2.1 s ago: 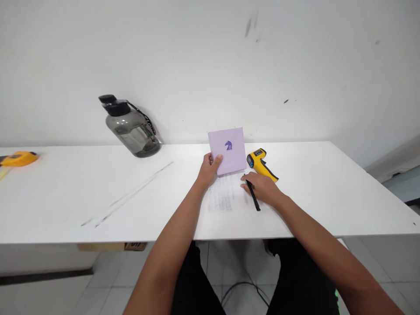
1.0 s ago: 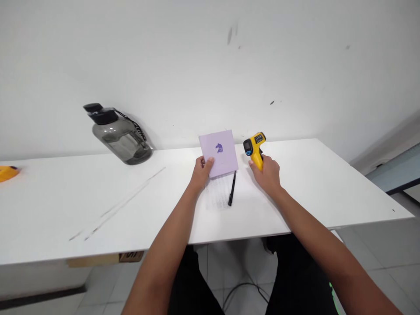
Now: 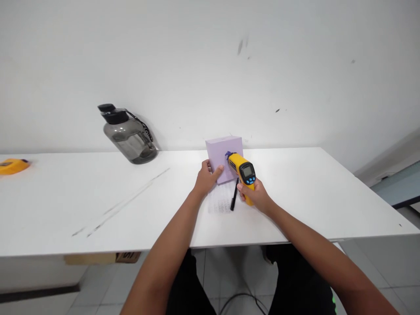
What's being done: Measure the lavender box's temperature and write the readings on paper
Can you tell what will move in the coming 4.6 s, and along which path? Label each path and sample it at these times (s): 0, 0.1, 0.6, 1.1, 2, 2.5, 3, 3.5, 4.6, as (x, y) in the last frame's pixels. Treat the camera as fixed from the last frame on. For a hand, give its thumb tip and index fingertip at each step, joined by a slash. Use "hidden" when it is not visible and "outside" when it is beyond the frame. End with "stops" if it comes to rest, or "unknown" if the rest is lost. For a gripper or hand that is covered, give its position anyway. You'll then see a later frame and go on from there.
yellow infrared thermometer: (243, 172) (243, 173) (243, 173) (242, 173) (242, 173) (245, 168) (257, 162) stops
right hand: (235, 184)/(240, 182) (235, 184)/(239, 181) (234, 184)/(240, 182) (234, 184)/(238, 181) (233, 184)/(240, 184) (236, 181)/(242, 177) (244, 172)/(250, 171) stops

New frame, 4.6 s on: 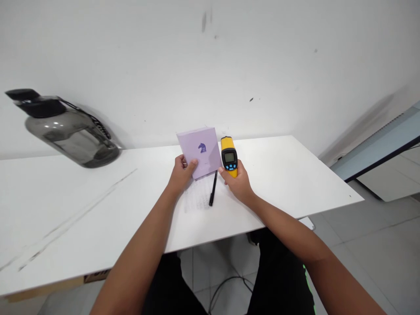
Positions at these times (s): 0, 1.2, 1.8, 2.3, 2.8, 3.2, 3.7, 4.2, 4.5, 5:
yellow infrared thermometer: (229, 157) (227, 158) (227, 158) (238, 151) (235, 158) (234, 158) (238, 162) stops
black pen: (214, 189) (214, 189) (214, 189) (214, 189) (214, 189) (214, 189) (209, 193) (231, 196) (237, 193) (229, 187)
right hand: (218, 168)/(225, 165) (216, 170)/(224, 165) (219, 170)/(228, 157) (231, 156)/(238, 153) (233, 166)/(240, 159) (233, 166)/(240, 160) (214, 185)/(208, 186) (217, 186)/(230, 189) (206, 190)/(211, 189) (207, 191)/(216, 198)

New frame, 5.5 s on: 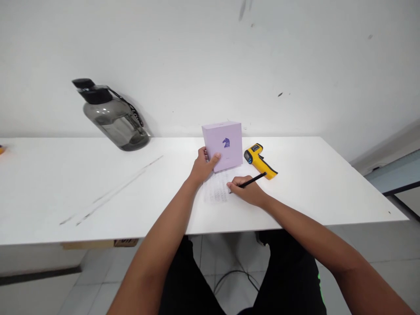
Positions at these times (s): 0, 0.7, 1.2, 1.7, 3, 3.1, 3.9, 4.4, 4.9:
yellow infrared thermometer: (259, 159) (259, 159) (259, 159) (259, 159) (259, 159) (259, 159) (263, 142) (246, 158) (238, 160)
black pen: (249, 182) (248, 181) (249, 182) (249, 180) (241, 183) (238, 183) (241, 185) stops
right hand: (226, 184)/(234, 193) (226, 184)/(236, 193) (227, 182)/(238, 190) (228, 181)/(237, 191) (251, 175)/(243, 170) (250, 175)/(241, 167) (255, 153)/(258, 150) (236, 171)/(240, 166) (231, 176)/(236, 171)

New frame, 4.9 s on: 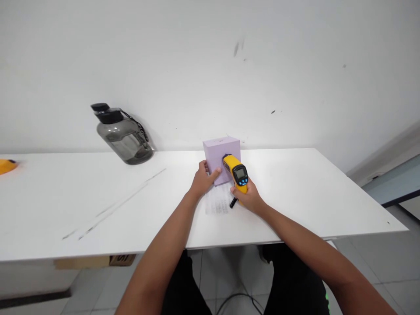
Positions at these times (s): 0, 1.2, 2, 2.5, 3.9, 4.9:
yellow infrared thermometer: (237, 172) (244, 169) (253, 164) (253, 164) (251, 165) (260, 163)
right hand: (231, 188)/(236, 183) (235, 183)/(241, 173) (242, 175)/(249, 168) (242, 175)/(249, 169) (240, 176)/(247, 169) (256, 172)/(263, 165)

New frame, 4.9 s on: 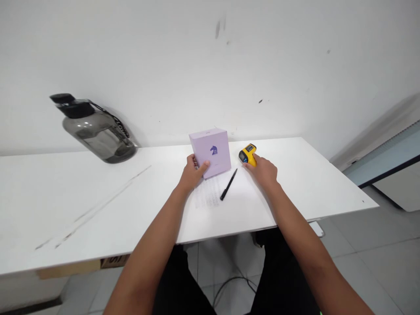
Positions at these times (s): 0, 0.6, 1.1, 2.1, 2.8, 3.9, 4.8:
black pen: (229, 185) (225, 188) (235, 192) (227, 187) (226, 187) (227, 186) (267, 177)
right hand: (245, 163)/(252, 156) (237, 175)/(231, 176) (218, 190)/(224, 195) (216, 192)/(231, 196) (217, 191)/(232, 195) (218, 188)/(232, 193) (239, 164)/(238, 169)

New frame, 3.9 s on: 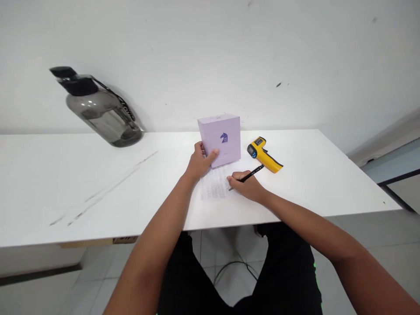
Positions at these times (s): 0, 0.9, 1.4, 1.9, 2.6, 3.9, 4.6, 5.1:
yellow infrared thermometer: (262, 153) (262, 153) (262, 153) (262, 149) (262, 139) (236, 153) (250, 147) (249, 147)
black pen: (248, 176) (281, 170) (256, 177) (249, 183) stops
right hand: (226, 178)/(241, 184) (250, 154)/(248, 159) (249, 166)/(239, 162) (255, 159)/(264, 158) (245, 157)/(250, 159) (228, 172)/(230, 165) (236, 167)/(242, 155) (235, 165)/(241, 152)

